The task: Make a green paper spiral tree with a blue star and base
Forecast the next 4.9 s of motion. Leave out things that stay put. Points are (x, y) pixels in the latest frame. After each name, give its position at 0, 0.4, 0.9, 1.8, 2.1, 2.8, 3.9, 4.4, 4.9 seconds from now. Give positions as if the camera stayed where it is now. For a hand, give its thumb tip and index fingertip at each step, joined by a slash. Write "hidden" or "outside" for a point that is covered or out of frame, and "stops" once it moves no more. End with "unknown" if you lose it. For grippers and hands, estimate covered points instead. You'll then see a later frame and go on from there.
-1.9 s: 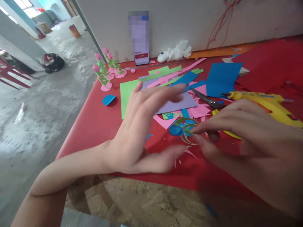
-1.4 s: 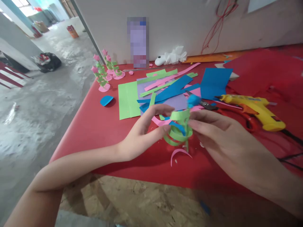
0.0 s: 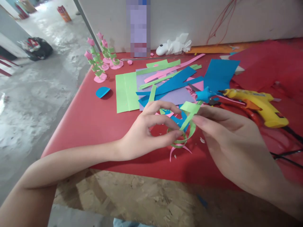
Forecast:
green paper spiral tree with blue star: (188, 119) (191, 122) (192, 124) (193, 124) (193, 123) (193, 124) (178, 128) stops
left hand: (184, 133)/(179, 139) (185, 136)/(176, 142) (182, 138)/(174, 143) (178, 131)/(172, 137) (178, 130)/(173, 138) (178, 132)/(173, 139) (164, 110)/(166, 119) (166, 107)/(161, 113) (166, 113)/(156, 106)

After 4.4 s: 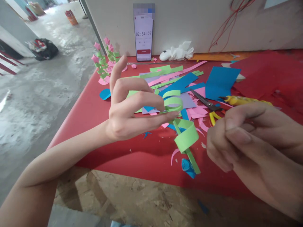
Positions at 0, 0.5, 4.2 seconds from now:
left hand: (170, 112)/(165, 117) (170, 118)/(160, 110) (178, 108)/(165, 110)

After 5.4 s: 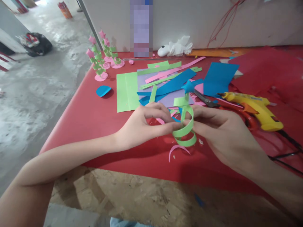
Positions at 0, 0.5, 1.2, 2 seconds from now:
green paper spiral tree with blue star: (184, 120) (178, 118) (179, 116) (178, 114)
left hand: (181, 125)/(174, 133) (184, 125)/(176, 121) (181, 120)/(176, 122) (183, 124)/(173, 121)
right hand: (179, 124)/(177, 121) (176, 124)/(178, 126) (174, 122)/(176, 127) (170, 129)/(174, 136)

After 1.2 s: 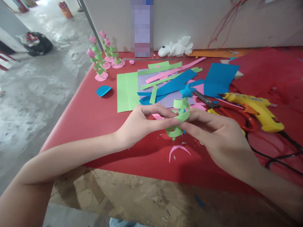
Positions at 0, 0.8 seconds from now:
right hand: (175, 122)/(177, 128) (171, 130)/(175, 137)

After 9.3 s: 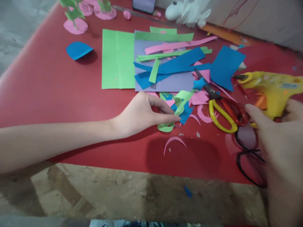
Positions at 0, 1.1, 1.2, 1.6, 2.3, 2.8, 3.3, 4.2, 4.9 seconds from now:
green paper spiral tree with blue star: (179, 107) (214, 83) (210, 83) (229, 89) hidden hidden (235, 86) (233, 89) (217, 93)
left hand: (180, 120)/(174, 123) (219, 117)/(196, 111) (217, 120)/(194, 107) (228, 124)/(196, 102) unknown
right hand: (241, 105)/(261, 102) (182, 116)/(181, 123) (181, 117)/(180, 124) (190, 116)/(190, 123) (193, 117)/(192, 125) (191, 117)/(191, 121) (188, 119)/(192, 128) (188, 120)/(192, 130) (181, 126)/(183, 131)

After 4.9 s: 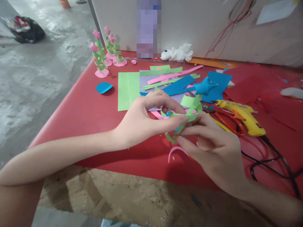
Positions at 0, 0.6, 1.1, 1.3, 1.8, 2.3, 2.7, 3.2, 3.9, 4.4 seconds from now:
green paper spiral tree with blue star: (187, 113) (185, 116) (187, 115) (188, 115) (184, 115) (185, 115) (183, 115) (199, 121) (211, 125) (214, 128)
left hand: (189, 118)/(182, 122) (184, 120)/(178, 122) (187, 120)/(180, 121) (185, 120)/(179, 121) (182, 120)/(175, 123) (184, 120)/(178, 122) (171, 106)/(178, 117) (182, 107)/(183, 127) (193, 114)/(183, 116) (200, 121)/(188, 128)
right hand: (174, 135)/(174, 138) (172, 137)/(171, 139) (173, 134)/(173, 138) (173, 135)/(175, 141) (172, 136)/(173, 141) (173, 135)/(173, 139) (172, 135)/(172, 138) (176, 137)/(170, 138) (183, 143)/(179, 140) (186, 149)/(181, 149)

